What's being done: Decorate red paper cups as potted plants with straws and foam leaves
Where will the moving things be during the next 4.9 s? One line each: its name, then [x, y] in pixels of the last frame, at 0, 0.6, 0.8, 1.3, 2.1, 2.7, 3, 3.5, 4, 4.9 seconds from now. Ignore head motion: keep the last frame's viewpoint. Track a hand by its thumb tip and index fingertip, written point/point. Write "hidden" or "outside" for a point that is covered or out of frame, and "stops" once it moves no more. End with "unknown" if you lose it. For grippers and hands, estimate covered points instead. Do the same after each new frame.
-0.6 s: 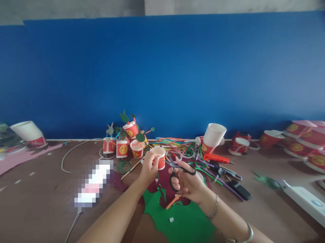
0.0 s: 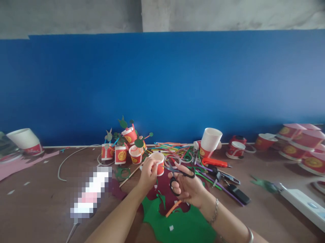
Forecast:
black-handled scissors: [176, 175] [174, 180] [175, 179] [174, 180] [177, 178] [177, 179] [176, 187] [177, 179] [175, 180] [173, 183]
right hand: [174, 165]/[170, 178] [170, 171]/[168, 183] [172, 169]/[167, 181] [169, 172]/[169, 183] [174, 165]/[167, 178] [173, 167]/[170, 180] [164, 183]/[168, 182] [172, 168]/[169, 179] [170, 170]/[169, 181] [164, 179]/[168, 182]

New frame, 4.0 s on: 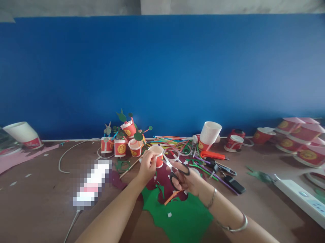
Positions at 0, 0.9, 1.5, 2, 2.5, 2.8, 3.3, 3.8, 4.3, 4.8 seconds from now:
black-handled scissors: [174, 171] [172, 174] [179, 166] [180, 163] [184, 165] [183, 163] [187, 166] [183, 173] [183, 170] [185, 169]
left hand: [156, 157]/[159, 156] [155, 157]/[156, 152] [164, 160]/[151, 144] [161, 163]/[155, 146] [160, 165]/[159, 148] [160, 159]/[150, 147] [160, 159]/[152, 148] [154, 154]/[156, 149] [147, 154]/[148, 146] unknown
right hand: [169, 162]/[168, 172] [163, 170]/[167, 173] [179, 156]/[175, 167] [179, 156]/[172, 163] [177, 167]/[178, 164] [180, 161]/[176, 163] [187, 167]/[182, 167] [181, 178]/[179, 176] [181, 171]/[178, 172] [184, 169]/[180, 170]

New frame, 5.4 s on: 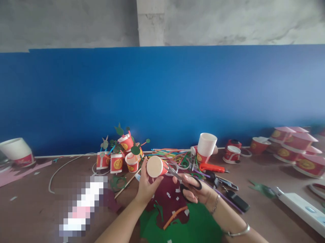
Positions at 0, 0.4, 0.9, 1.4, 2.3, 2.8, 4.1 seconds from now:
red paper cup: [156, 167] [155, 169] [156, 172] [157, 177] [157, 176] [156, 175] [167, 186]
black-handled scissors: [184, 182] [183, 184] [183, 184] [185, 185] [181, 182] [166, 196] [169, 202]
left hand: [160, 175]/[147, 158] [160, 175]/[150, 161] [160, 175]/[156, 163] [160, 177]/[159, 169] [160, 176]/[157, 164] [159, 175]/[156, 164] [169, 198]/[163, 170]
right hand: [183, 176]/[175, 183] [182, 180]/[175, 185] [184, 185]/[177, 186] [180, 195]/[180, 186] [171, 179]/[177, 174] [169, 199]/[168, 193] [177, 172]/[174, 175]

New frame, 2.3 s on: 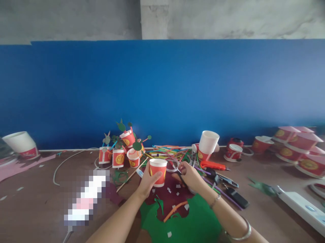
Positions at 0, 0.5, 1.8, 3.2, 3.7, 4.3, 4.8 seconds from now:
red paper cup: [158, 172] [157, 171] [168, 181] [159, 176] [158, 176] [167, 187] [165, 184]
black-handled scissors: [182, 178] [167, 191] [169, 197] stops
wooden stick: [132, 175] [132, 175] [132, 175] hidden [139, 163] [123, 174] [128, 157]
left hand: [161, 172]/[158, 160] [161, 171]/[157, 160] [169, 193]/[165, 166] [162, 189]/[153, 163] [162, 187]/[153, 162] [171, 203]/[166, 173] unknown
right hand: [172, 175]/[178, 170] [169, 194]/[169, 189] [178, 169]/[175, 172] unknown

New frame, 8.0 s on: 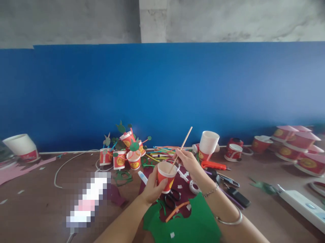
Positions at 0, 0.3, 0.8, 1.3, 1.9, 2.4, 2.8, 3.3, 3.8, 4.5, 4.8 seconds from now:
red paper cup: [167, 176] [167, 176] [168, 175] [170, 176] [171, 178] [173, 181] [174, 184] [171, 179] [171, 181] [170, 181] [165, 176]
wooden stick: [180, 150] [178, 152] [177, 154] [177, 156] [177, 156] [175, 157] [175, 157] [172, 165] [173, 180] [172, 196] [170, 207]
left hand: [167, 178]/[165, 163] [167, 177]/[164, 161] [174, 184]/[166, 161] [174, 187]/[166, 163] [177, 192]/[168, 164] unknown
right hand: [175, 147]/[175, 159] [173, 150]/[172, 161] [171, 152]/[172, 163] [169, 155]/[171, 167] [170, 160]/[172, 172] [168, 163]/[172, 177] [168, 165]/[172, 179] [168, 159]/[172, 169] [171, 159]/[175, 171] [171, 158]/[167, 156] [168, 164]/[162, 164]

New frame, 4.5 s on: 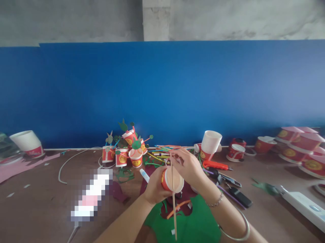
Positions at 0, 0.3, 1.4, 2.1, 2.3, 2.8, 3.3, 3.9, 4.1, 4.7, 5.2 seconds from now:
red paper cup: [172, 180] [167, 174] hidden [157, 163] [157, 164] [155, 163] [149, 161] [149, 162] [150, 161] [156, 162] [154, 163]
wooden stick: [174, 194] [172, 204] [174, 193] [176, 167] [176, 160] [174, 171] [175, 188] [176, 176] [182, 160] [184, 195] [173, 174]
left hand: [179, 194]/[170, 168] [175, 183]/[166, 163] unknown
right hand: [173, 157]/[169, 154] [170, 162]/[164, 162] [156, 185]/[172, 198] [163, 167]/[156, 168] [165, 161]/[165, 166] [161, 165]/[160, 172] [160, 173]/[157, 178] [166, 168]/[162, 175] [173, 157]/[168, 160] [186, 187]/[181, 193] [181, 177]/[174, 167]

